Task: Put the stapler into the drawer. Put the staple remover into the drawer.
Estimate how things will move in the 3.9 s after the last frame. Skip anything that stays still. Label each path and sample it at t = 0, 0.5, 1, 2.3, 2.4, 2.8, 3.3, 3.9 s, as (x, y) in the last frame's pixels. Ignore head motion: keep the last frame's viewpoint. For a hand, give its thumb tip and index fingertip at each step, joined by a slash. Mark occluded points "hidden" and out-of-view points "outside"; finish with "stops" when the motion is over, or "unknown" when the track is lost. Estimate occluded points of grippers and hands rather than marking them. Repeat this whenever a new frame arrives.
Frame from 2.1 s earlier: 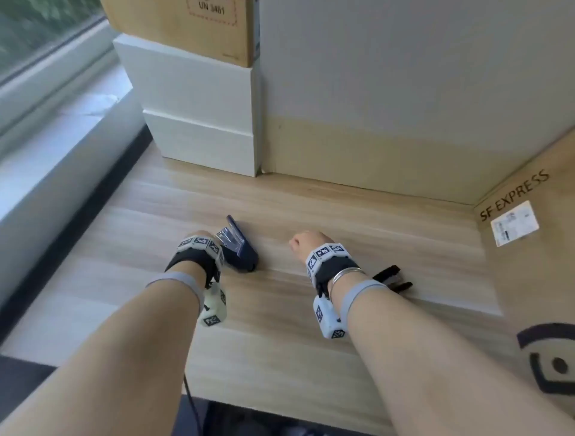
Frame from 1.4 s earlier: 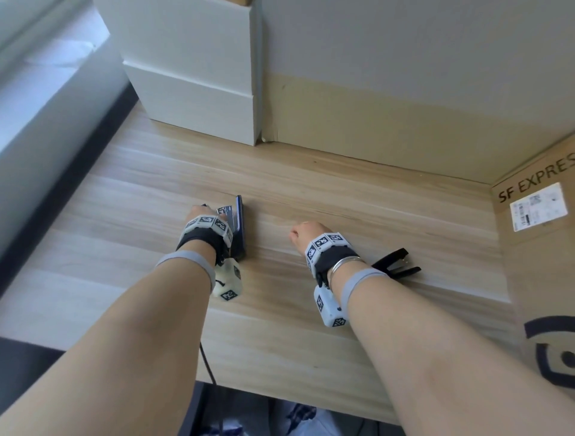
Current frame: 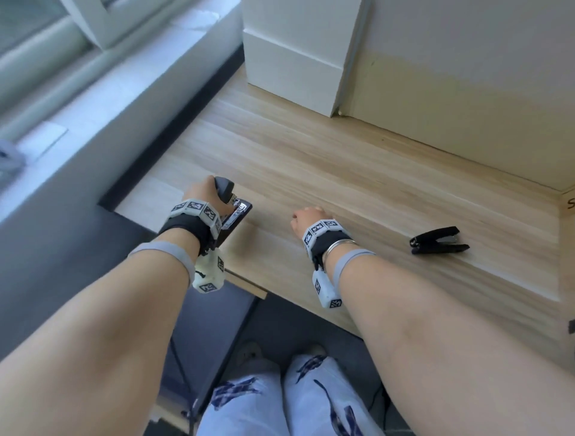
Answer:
large dark stapler: (228, 209) (132, 267) (157, 298) (169, 298) (167, 296) hidden hidden hidden
small black staple remover: (438, 241) (438, 241) (438, 241) (438, 241) (438, 241) (438, 241) (438, 241) (407, 244)
left hand: (231, 204)/(220, 196) (126, 274)/(110, 266) (157, 303)/(142, 299) (163, 302)/(155, 289) (162, 296)/(157, 286) (195, 244)/(187, 237) (308, 215)/(303, 206) (332, 215)/(330, 212)
right hand: (298, 218)/(297, 217) (233, 232)/(235, 217) (223, 233)/(228, 208) (221, 233)/(228, 209) (220, 234)/(227, 209) (261, 236)/(259, 218) (398, 239)/(395, 225) (433, 247)/(422, 235)

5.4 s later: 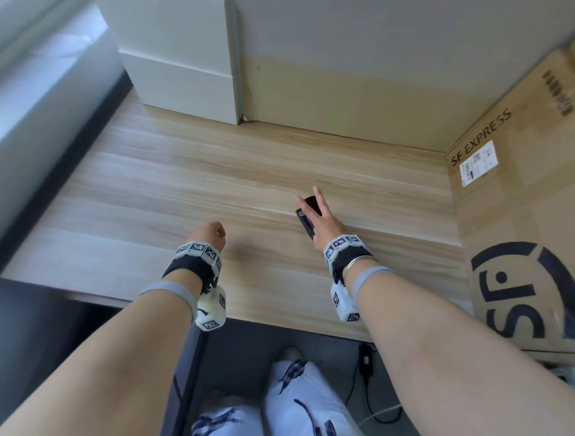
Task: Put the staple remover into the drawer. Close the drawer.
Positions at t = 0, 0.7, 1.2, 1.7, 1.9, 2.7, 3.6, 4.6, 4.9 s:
small black staple remover: (308, 215) (169, 256) (93, 338) (157, 349) (161, 357) (147, 370) (144, 375) (144, 375) hidden
gray drawer with wooden front: (184, 378) (184, 378) (184, 378) (184, 378) (184, 378) (184, 378) (102, 397) (121, 349) (127, 329)
left hand: (216, 236)/(223, 236) (88, 301)/(100, 296) (28, 375)/(47, 365) (64, 382)/(77, 376) (76, 379)/(86, 374) (75, 386)/(86, 380) outside (105, 363)/(100, 386) (119, 327)/(106, 350)
right hand: (326, 237)/(294, 199) (177, 273)/(174, 258) (101, 352)/(103, 328) (149, 365)/(169, 350) (150, 370)/(173, 358) (158, 354)/(170, 346) (182, 272)/(177, 247) (184, 274)/(177, 246) (180, 277)/(177, 249)

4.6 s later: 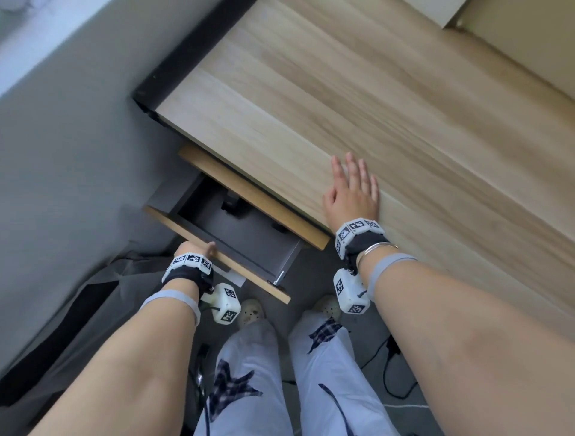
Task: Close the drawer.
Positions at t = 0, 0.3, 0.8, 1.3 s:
gray drawer with wooden front: (232, 236) (242, 224) (245, 213) (237, 211)
left hand: (216, 242)/(206, 261) (236, 214)/(225, 231) (255, 195)/(241, 200) (245, 198)/(242, 196)

